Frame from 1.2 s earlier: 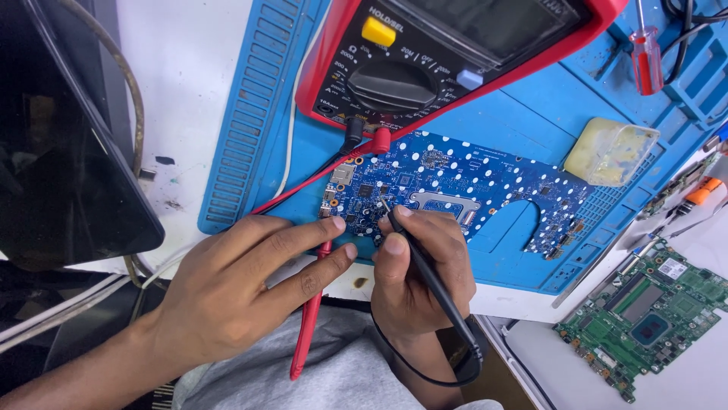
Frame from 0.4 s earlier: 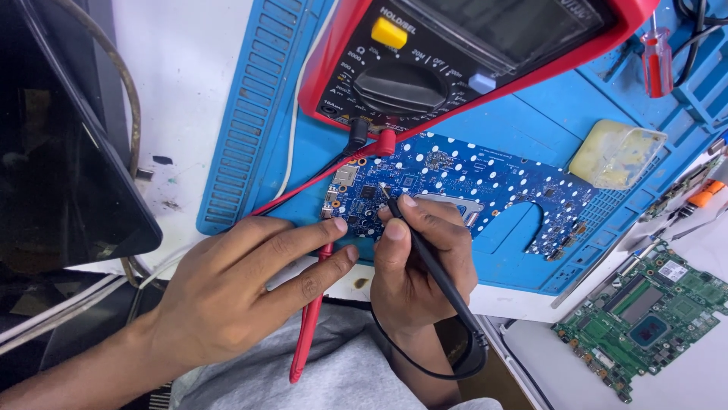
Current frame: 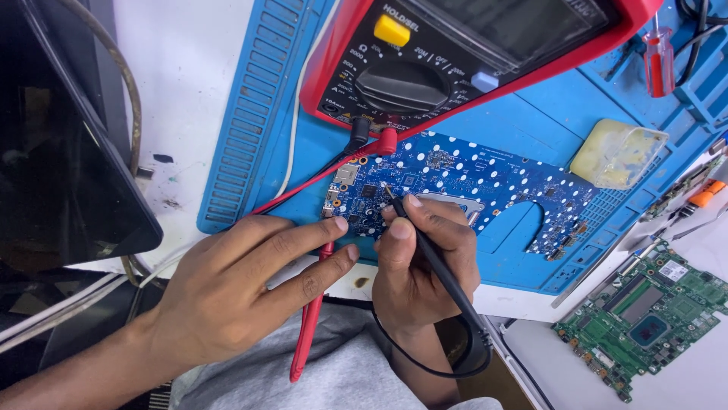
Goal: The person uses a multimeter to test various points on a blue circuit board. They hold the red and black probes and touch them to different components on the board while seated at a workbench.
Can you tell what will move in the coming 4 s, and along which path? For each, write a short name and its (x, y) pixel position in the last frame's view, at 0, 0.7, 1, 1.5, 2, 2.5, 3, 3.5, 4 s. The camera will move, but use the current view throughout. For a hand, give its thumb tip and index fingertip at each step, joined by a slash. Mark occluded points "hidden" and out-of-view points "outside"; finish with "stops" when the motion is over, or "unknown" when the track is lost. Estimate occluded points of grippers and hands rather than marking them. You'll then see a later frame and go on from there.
right hand: (401, 222)/(411, 207) (395, 224)/(407, 209) (391, 223)/(401, 209) (390, 220)/(400, 207) (390, 219)/(400, 205) (389, 221)/(399, 207) (388, 219)/(398, 205) (397, 238)/(402, 222) (379, 230)/(387, 219)

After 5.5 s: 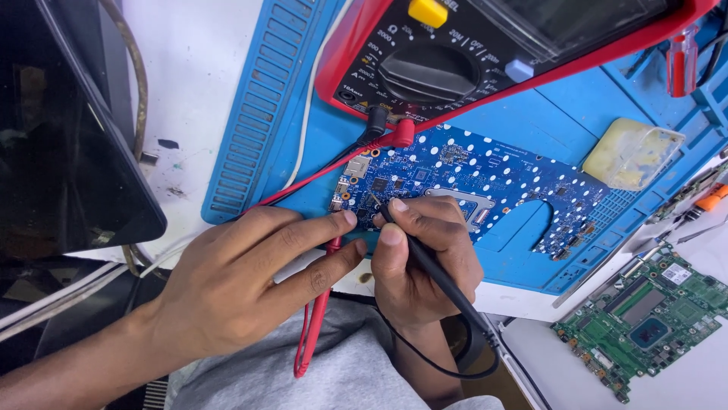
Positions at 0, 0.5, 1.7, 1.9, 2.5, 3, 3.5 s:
black multimeter probe: (432, 265) (433, 264) (430, 262) (430, 263) (433, 262) (433, 262) (451, 279)
right hand: (390, 226)/(396, 213) (391, 225)/(398, 214) (390, 223)/(398, 212) (390, 223)/(398, 214) (390, 222)/(399, 211) (390, 222)/(399, 211) (427, 256)/(431, 225)

